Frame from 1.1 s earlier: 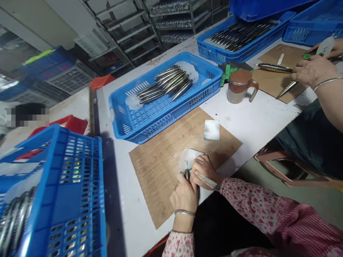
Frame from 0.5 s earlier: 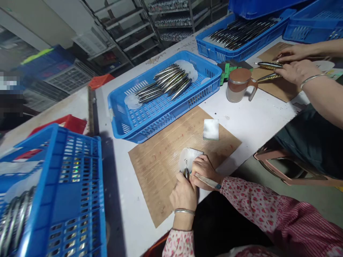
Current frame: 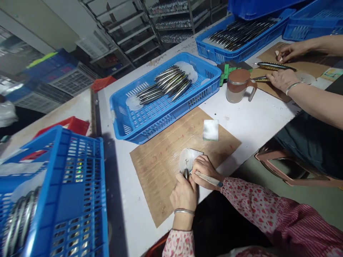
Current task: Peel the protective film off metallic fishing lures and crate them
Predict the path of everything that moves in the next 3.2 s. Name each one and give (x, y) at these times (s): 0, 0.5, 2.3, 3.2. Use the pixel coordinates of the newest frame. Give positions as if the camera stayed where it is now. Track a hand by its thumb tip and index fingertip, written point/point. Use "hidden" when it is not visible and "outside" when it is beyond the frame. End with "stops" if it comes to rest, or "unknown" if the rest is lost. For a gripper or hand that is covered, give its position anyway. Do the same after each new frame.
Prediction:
metallic fishing lure with clear oval lip: (186, 174) (186, 174) hidden (171, 158)
flat white scraper tool: (209, 179) (207, 184) (200, 163) (197, 174)
right hand: (194, 173)/(196, 175) (194, 175)/(194, 177) (185, 166)/(187, 166) (186, 165)/(186, 168)

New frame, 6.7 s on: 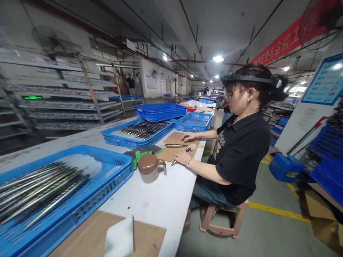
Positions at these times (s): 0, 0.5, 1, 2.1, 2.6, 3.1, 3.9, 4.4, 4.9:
white sponge block: (120, 238) (120, 238) (120, 238) (120, 238) (112, 249) outside outside outside outside

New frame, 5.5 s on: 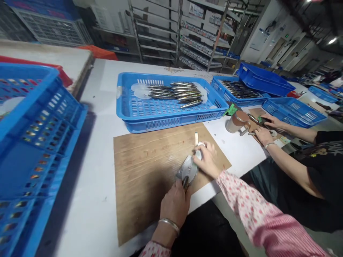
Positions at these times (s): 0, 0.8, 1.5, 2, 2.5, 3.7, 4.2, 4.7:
metallic fishing lure with clear oval lip: (185, 183) (185, 185) (186, 183) (185, 183) (186, 184) (174, 183) (168, 189) (172, 185)
white sponge block: (199, 151) (194, 169) (196, 159) (196, 161) (196, 161) (198, 153) (175, 160) (190, 154)
left hand: (187, 188)/(184, 189) (186, 189)/(183, 188) (185, 189)/(184, 187) (186, 188)/(184, 189) (187, 188)/(184, 188) (173, 185)/(173, 182) stops
right hand: (194, 164)/(194, 158) (191, 165)/(191, 159) (192, 164)/(193, 158) (193, 163)/(193, 157) (192, 165)/(192, 159) (189, 166)/(189, 156) (180, 169)/(179, 161) (181, 168)/(179, 160)

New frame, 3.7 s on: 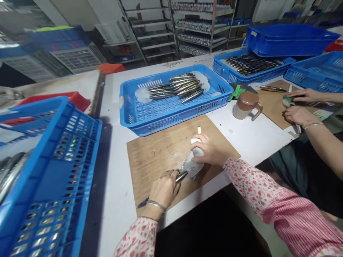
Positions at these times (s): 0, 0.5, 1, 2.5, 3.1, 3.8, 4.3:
metallic fishing lure with clear oval lip: (178, 178) (174, 184) (178, 180) (174, 181) (177, 180) (177, 178) (174, 181)
white sponge block: (197, 148) (173, 159) (189, 150) (176, 157) (192, 146) (198, 144) (177, 154)
right hand: (189, 162)/(188, 153) (180, 166)/(178, 159) (181, 165)/(178, 158) (183, 164)/(181, 158) (184, 159)/(183, 153) (188, 156)/(188, 150) (182, 161)/(181, 155)

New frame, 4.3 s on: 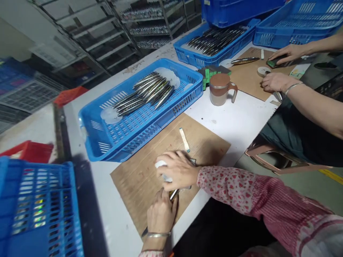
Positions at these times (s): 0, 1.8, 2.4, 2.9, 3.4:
metallic fishing lure with clear oval lip: (173, 195) hidden hidden (188, 190) (191, 186)
white sponge block: (163, 170) hidden hidden (192, 147) (188, 164)

